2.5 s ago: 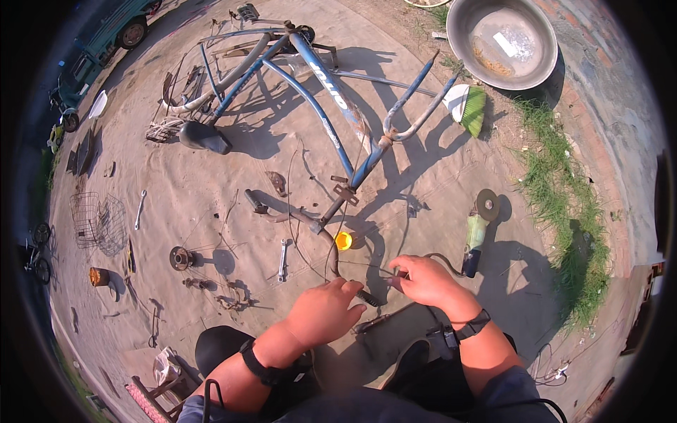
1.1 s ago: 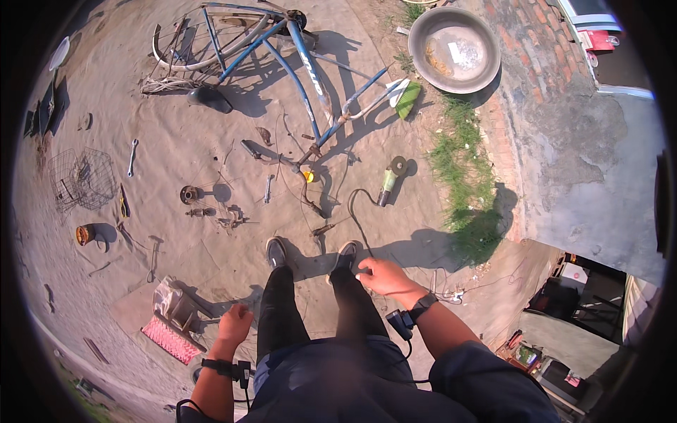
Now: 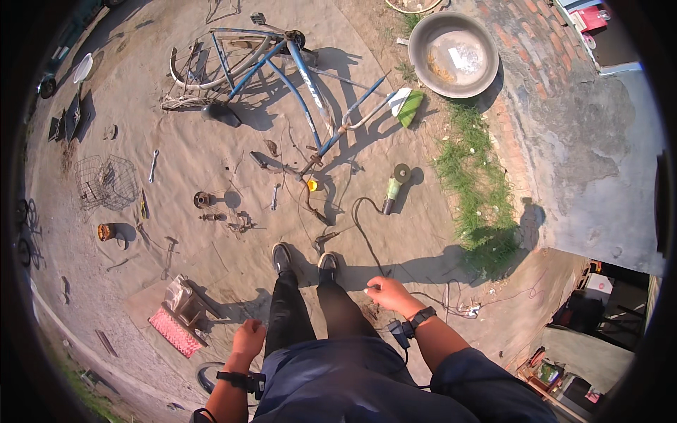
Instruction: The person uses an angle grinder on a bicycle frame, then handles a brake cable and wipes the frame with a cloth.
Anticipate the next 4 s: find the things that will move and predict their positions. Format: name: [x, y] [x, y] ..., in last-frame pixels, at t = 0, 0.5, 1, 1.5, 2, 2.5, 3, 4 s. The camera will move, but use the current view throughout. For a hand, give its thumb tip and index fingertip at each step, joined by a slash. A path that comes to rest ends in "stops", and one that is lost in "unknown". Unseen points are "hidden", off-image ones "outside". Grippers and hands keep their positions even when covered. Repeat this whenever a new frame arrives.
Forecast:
left hand: [262, 326]/[259, 323] [272, 326]/[266, 322] [269, 327]/[263, 323] [266, 327]/[260, 322] [255, 318]/[250, 314] [235, 274]/[233, 272] [257, 249]/[253, 246] [287, 207]/[281, 198]
right hand: [364, 291]/[369, 287] [398, 288]/[402, 279] [411, 287]/[412, 275] [399, 301]/[401, 289] [396, 283]/[399, 272] [353, 214]/[359, 208] [334, 137]/[340, 131] [318, 92]/[321, 90]

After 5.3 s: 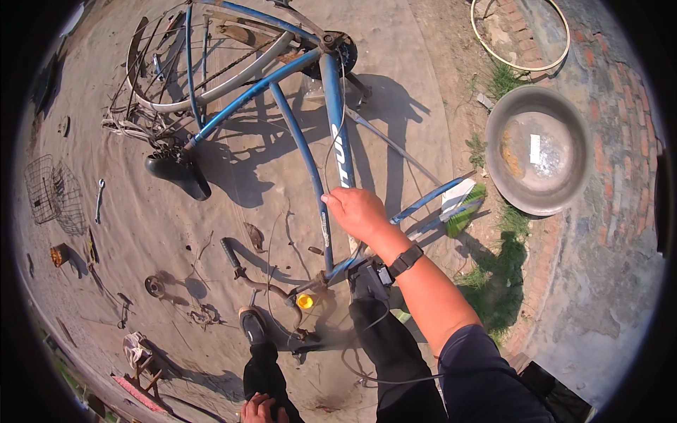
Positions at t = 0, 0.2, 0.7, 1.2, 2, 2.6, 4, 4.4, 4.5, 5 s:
long brake cable: [327, 174] [376, 212] [366, 242] [305, 234] [371, 244] [455, 168] [365, 254] [350, 299] stops
left hand: [278, 408]/[273, 399] [277, 409]/[272, 400] [273, 408]/[269, 401] [273, 411]/[269, 405] [267, 411]/[264, 405] [272, 415]/[265, 405] [266, 419]/[261, 408] [266, 419]/[261, 408] [268, 415]/[262, 404] [350, 289]/[343, 283]
right hand: [328, 200]/[338, 208] [377, 227]/[381, 236] [362, 281]/[370, 283] [313, 265]/[326, 262] [359, 278]/[365, 286] [448, 186]/[438, 195] [362, 247]/[366, 251] [347, 320]/[352, 323] [346, 321]/[348, 326] [345, 322]/[348, 331]

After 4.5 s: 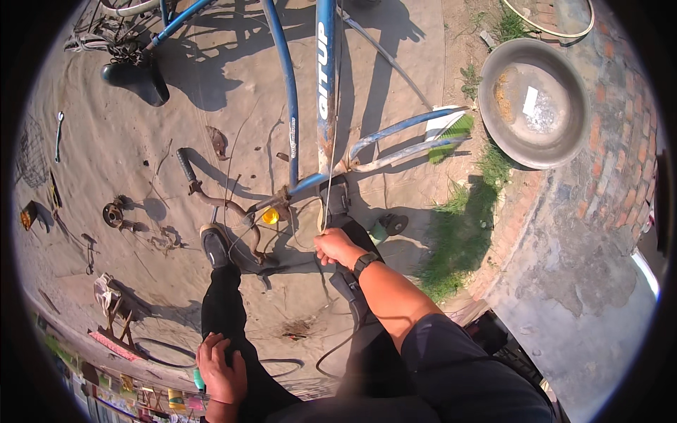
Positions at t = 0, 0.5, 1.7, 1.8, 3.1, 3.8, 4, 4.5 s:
long brake cable: [326, 217] [326, 218] [316, 251] [318, 260] [260, 114] hidden hidden hidden
left hand: [233, 355]/[226, 342] [321, 203]/[313, 196] [281, 305]/[281, 307] [279, 292]/[282, 292] [180, 309]/[171, 291] [236, 386]/[226, 381] [249, 398]/[238, 396] [239, 420]/[230, 414]
right hand: [314, 241]/[317, 247] [313, 242]/[316, 253] [326, 276]/[331, 281] [321, 285]/[326, 293] [414, 264]/[404, 244] [327, 389]/[336, 378] [334, 397]/[341, 390] [296, 414]/[303, 409]

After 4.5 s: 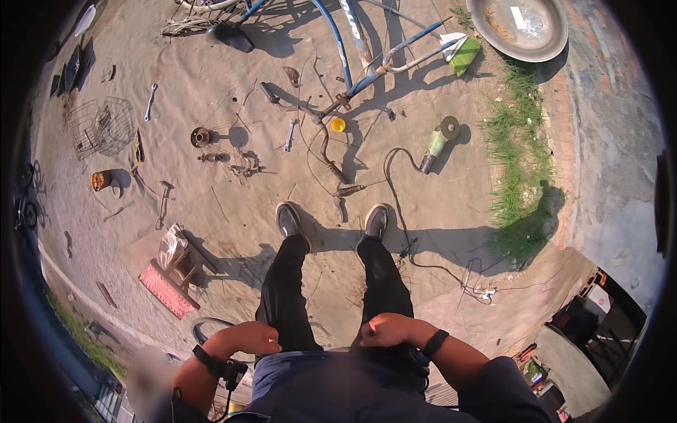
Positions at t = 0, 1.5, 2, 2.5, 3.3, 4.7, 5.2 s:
long brake cable: hidden [317, 157] [300, 137] [304, 151] [282, 179] [248, 162] [252, 160]
short brake cable: [310, 164] [287, 140] [237, 156] [257, 112] [243, 125] [332, 140] [291, 141]
left hand: [280, 346]/[270, 342] [307, 184]/[307, 183] [288, 158]/[292, 156] [302, 166]/[305, 162] [284, 146]/[289, 144] [164, 129]/[161, 126] [110, 149]/[109, 144]
right hand: [362, 342]/[373, 339] [325, 133]/[329, 135] [311, 174]/[309, 173] [314, 203]/[312, 198] [307, 199]/[303, 198] [338, 146]/[338, 142] [336, 155]/[336, 150]

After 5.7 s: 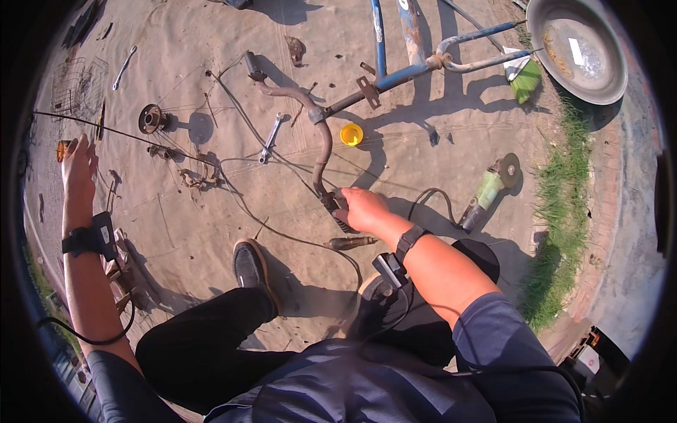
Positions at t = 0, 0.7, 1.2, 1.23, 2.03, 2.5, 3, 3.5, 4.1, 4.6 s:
long brake cable: [217, 169] [217, 169] [217, 169] [217, 169] [217, 169] [287, 233] [285, 238] [287, 180] [333, 104] outside
short brake cable: [259, 140] [259, 140] [232, 142] [232, 142] [253, 121] [203, 134] [217, 151] [200, 144] [209, 128] [166, 88]
left hand: [83, 137]/[85, 138] [280, 198]/[285, 185] [309, 207]/[308, 203] [310, 207]/[309, 203] [311, 189]/[311, 185] [229, 215]/[229, 210] [248, 236]/[251, 231] [255, 197]/[252, 181] [272, 178]/[263, 160] [120, 57]/[121, 72]
right hand: [338, 213]/[341, 196] [338, 206]/[340, 190] [324, 211]/[331, 192] [324, 211]/[331, 192] [331, 212]/[336, 193] [344, 263]/[346, 263] [323, 267]/[326, 261] [324, 205]/[324, 206] [409, 134]/[393, 136] [416, 120]/[390, 116]

